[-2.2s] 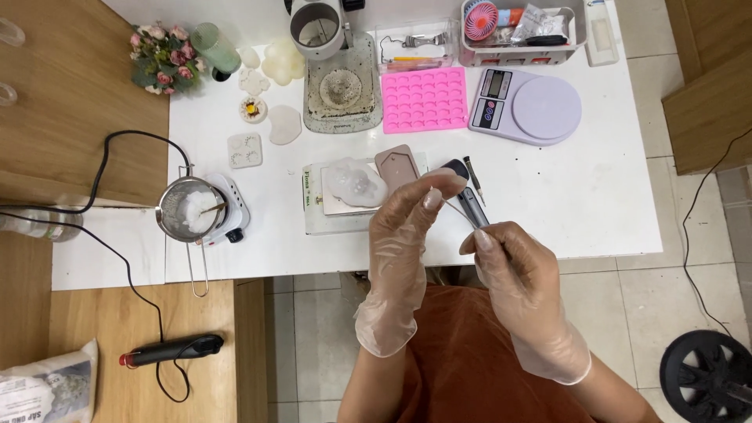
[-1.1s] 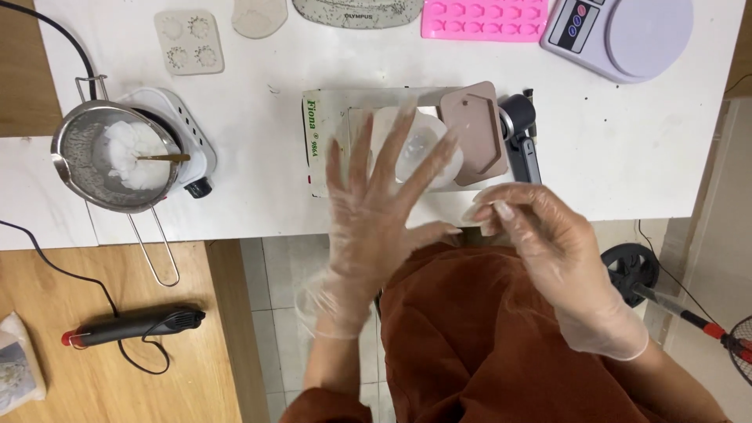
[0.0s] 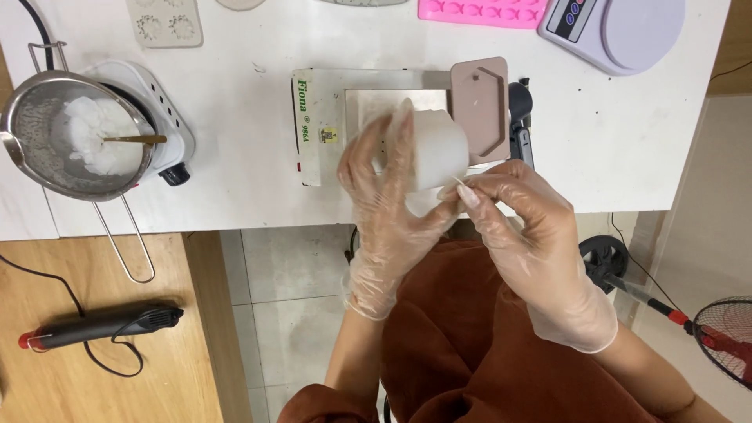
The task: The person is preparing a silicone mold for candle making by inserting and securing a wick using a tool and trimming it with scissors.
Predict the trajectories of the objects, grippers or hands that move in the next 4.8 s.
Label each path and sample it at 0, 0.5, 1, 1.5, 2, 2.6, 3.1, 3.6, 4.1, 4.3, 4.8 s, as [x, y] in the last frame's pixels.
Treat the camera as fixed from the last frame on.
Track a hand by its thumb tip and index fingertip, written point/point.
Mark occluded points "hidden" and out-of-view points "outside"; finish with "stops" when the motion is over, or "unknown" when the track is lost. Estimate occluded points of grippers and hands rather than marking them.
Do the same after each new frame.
translucent white silicone mold: [428, 150] [415, 140] [413, 136] [411, 144] [414, 137] [414, 138] [415, 140] [417, 143] [417, 135] [419, 139] [428, 149]
candle wick with metal tab: [463, 186] [437, 182] [446, 170] [439, 182] [437, 187] [438, 185] [435, 187] [440, 189] [431, 179] [435, 189] [461, 205]
left hand: [473, 189]/[408, 117] [427, 184]/[388, 144] [422, 185]/[401, 167] [421, 186]/[389, 169] [425, 170]/[422, 147] [429, 186]/[419, 149] [423, 187]/[417, 137] [428, 187]/[400, 137] [428, 171]/[401, 132] [426, 165]/[401, 125] [441, 175]/[402, 135]
right hand: [466, 200]/[457, 192] [449, 197]/[451, 180] [456, 184]/[486, 178] [439, 197]/[459, 180] [441, 197]/[462, 159] [439, 193]/[460, 153] [439, 199]/[464, 130] [441, 192]/[463, 131] [431, 185]/[460, 121] [428, 207]/[457, 132] [528, 131]/[547, 120]

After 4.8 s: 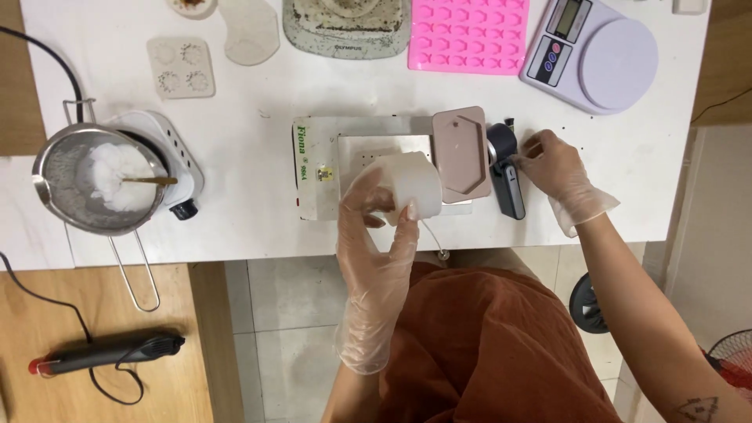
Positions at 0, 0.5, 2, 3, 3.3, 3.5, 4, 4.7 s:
translucent white silicone mold: [403, 187] [408, 187] [403, 183] [397, 172] [394, 171] stops
candle wick with metal tab: [434, 239] [429, 237] [428, 274] [393, 275] [382, 275] [382, 275] [383, 274] [386, 262]
thin olive-handled screwdriver: [510, 126] [614, 118] [508, 239] [478, 232] [475, 237] [463, 228] [459, 225] [448, 218]
left hand: [416, 210]/[379, 173] [422, 212]/[396, 177] [419, 242]/[429, 226] [402, 235]/[402, 210] [398, 236]/[399, 211] [397, 238]/[399, 209] [400, 237]/[400, 207] [397, 231]/[393, 201]
right hand: [513, 159]/[530, 149] [610, 110]/[600, 115] [564, 230]/[499, 239] [480, 239]/[500, 220] [468, 236]/[493, 220] [460, 233]/[481, 210] [458, 233]/[482, 202] [441, 221]/[463, 198]

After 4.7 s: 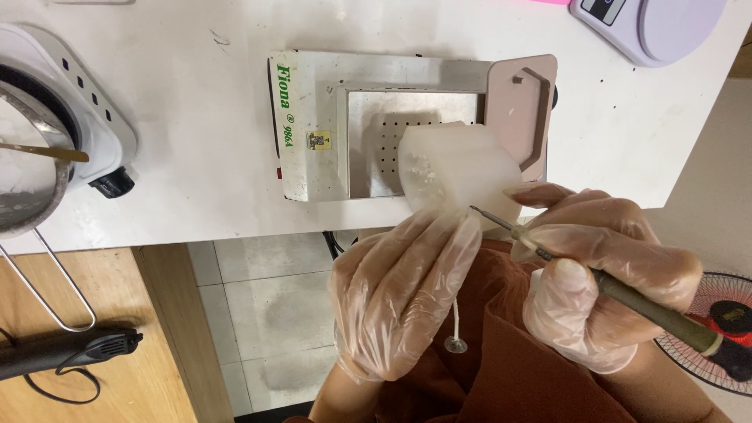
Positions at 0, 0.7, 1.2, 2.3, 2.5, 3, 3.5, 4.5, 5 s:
translucent white silicone mold: [459, 170] [470, 166] [477, 164] [479, 169] [480, 169] [478, 169] [476, 169] [482, 167] [486, 167]
candle wick with metal tab: [456, 315] [475, 264] [451, 285] [431, 280] [428, 282] [426, 283] [424, 285] [437, 285] [451, 285]
thin olive-handled screwdriver: [613, 288] [609, 308] [637, 291] [652, 292] [654, 286] [644, 289] [614, 307] [640, 298] [652, 285]
left hand: [462, 261]/[469, 227] [489, 224]/[475, 192] [485, 231]/[486, 201] [484, 227]/[473, 199] [486, 226]/[477, 201] [481, 224]/[471, 197] [476, 223]/[466, 198] [482, 229]/[475, 203] [477, 221]/[477, 203]
right hand: [562, 270]/[585, 228] [534, 281]/[581, 250] [569, 268]/[584, 230] [583, 276]/[593, 234] [597, 275]/[611, 240] [579, 270]/[614, 242] [536, 281]/[551, 256] [577, 281]/[596, 249] [586, 264]/[603, 231]

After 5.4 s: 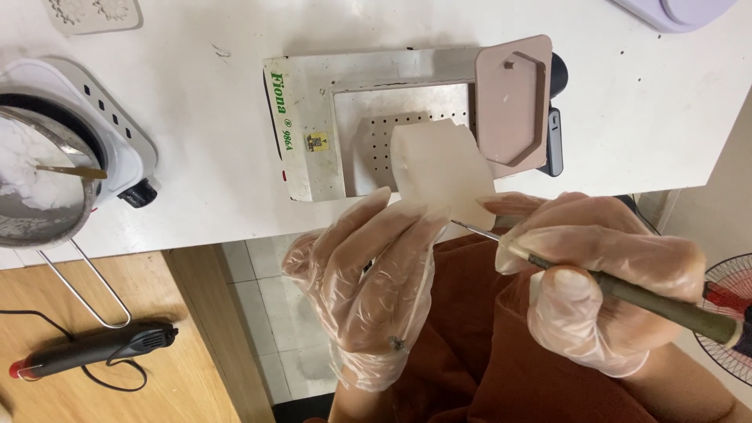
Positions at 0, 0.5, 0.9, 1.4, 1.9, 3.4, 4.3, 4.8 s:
translucent white silicone mold: [442, 170] [437, 170] [437, 169] [437, 171] [431, 187] [418, 187] [422, 191] [426, 192]
candle wick with metal tab: [415, 296] [417, 296] [419, 294] [424, 296] [468, 295] [493, 277] [472, 277] [489, 293]
thin olive-handled screwdriver: [611, 286] [590, 297] [571, 305] [563, 312] [558, 322] [583, 266] [636, 274] [650, 223]
left hand: [441, 227]/[433, 216] [439, 226]/[433, 212] [436, 225]/[429, 212] [438, 229]/[430, 214] [439, 250]/[398, 220] [470, 249]/[445, 220] [435, 242]/[433, 222] [468, 258]/[422, 204]
right hand: [563, 271]/[595, 234] [531, 288]/[516, 246] [512, 286]/[502, 259] [492, 283]/[490, 260] [486, 288]/[502, 266] [512, 238]/[537, 237] [562, 250]/[584, 246] [613, 207]/[599, 205]

